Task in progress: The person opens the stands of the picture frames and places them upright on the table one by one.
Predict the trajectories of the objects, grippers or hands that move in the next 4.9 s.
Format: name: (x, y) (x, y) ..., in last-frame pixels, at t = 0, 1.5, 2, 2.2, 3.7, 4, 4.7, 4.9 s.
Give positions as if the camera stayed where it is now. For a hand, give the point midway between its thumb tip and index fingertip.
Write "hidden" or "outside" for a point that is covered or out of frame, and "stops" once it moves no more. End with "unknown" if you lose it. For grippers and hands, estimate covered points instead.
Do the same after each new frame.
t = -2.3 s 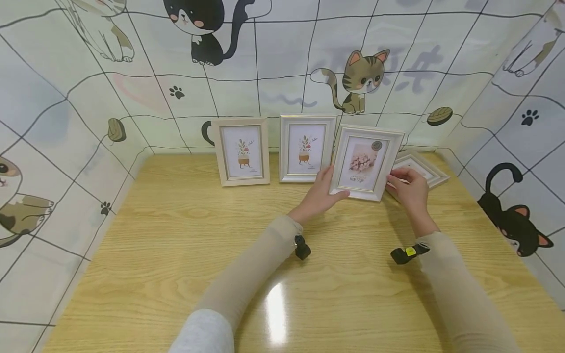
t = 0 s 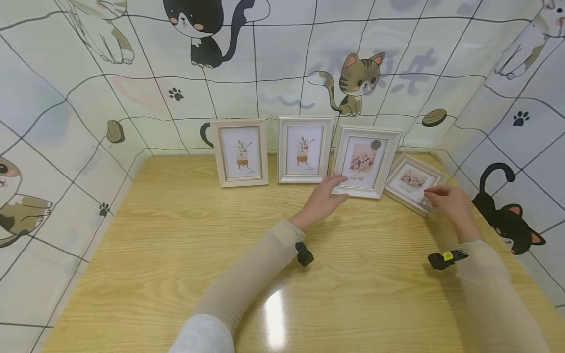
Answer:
light wooden picture frame with pink flower print: (413, 182) (419, 191) (420, 191) (420, 191) (428, 186) (438, 170) (454, 152) (453, 147)
left hand: (351, 185) (390, 209) (399, 207) (399, 207) (400, 206) (403, 201) (404, 199) (399, 199)
right hand: (430, 192) (451, 209) stops

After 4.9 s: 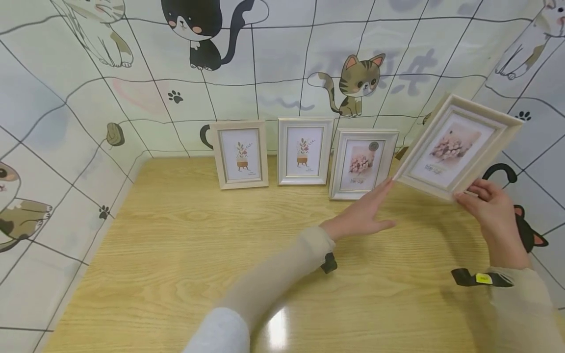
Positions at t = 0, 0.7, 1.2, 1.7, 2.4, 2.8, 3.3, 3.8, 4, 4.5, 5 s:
light wooden picture frame with pink flower print: (454, 148) (447, 135) (441, 127) (412, 128) (337, 158) (303, 182) (290, 198) (289, 204) (290, 204) (292, 201) (297, 208)
left hand: (399, 201) (388, 198) (375, 191) (342, 170) (303, 177) (287, 198) (277, 208) (273, 208) (274, 208) (271, 238) (273, 237)
right hand: (464, 187) (465, 177) (460, 170) (431, 170) (363, 179) (329, 191) (314, 200) (314, 202) stops

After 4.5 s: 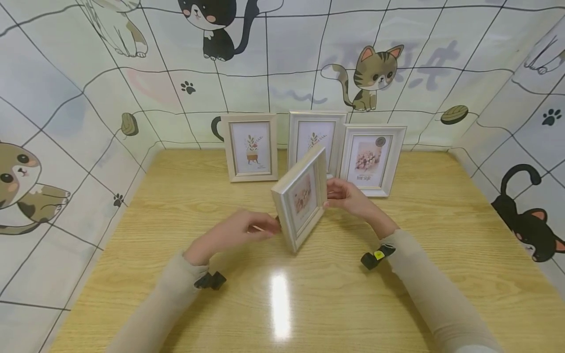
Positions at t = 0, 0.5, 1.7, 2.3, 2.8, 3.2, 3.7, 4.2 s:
light wooden picture frame with pink flower print: (302, 196) (306, 204) (300, 203) (296, 201) (290, 193) (270, 181) (239, 169) (204, 164)
left hand: (280, 232) (281, 232) (270, 227) (284, 237) (286, 238) (265, 224) (231, 209) (196, 200)
right hand: (326, 197) (323, 200) (321, 201) (322, 199) (320, 197) (307, 187) (282, 181) (250, 185)

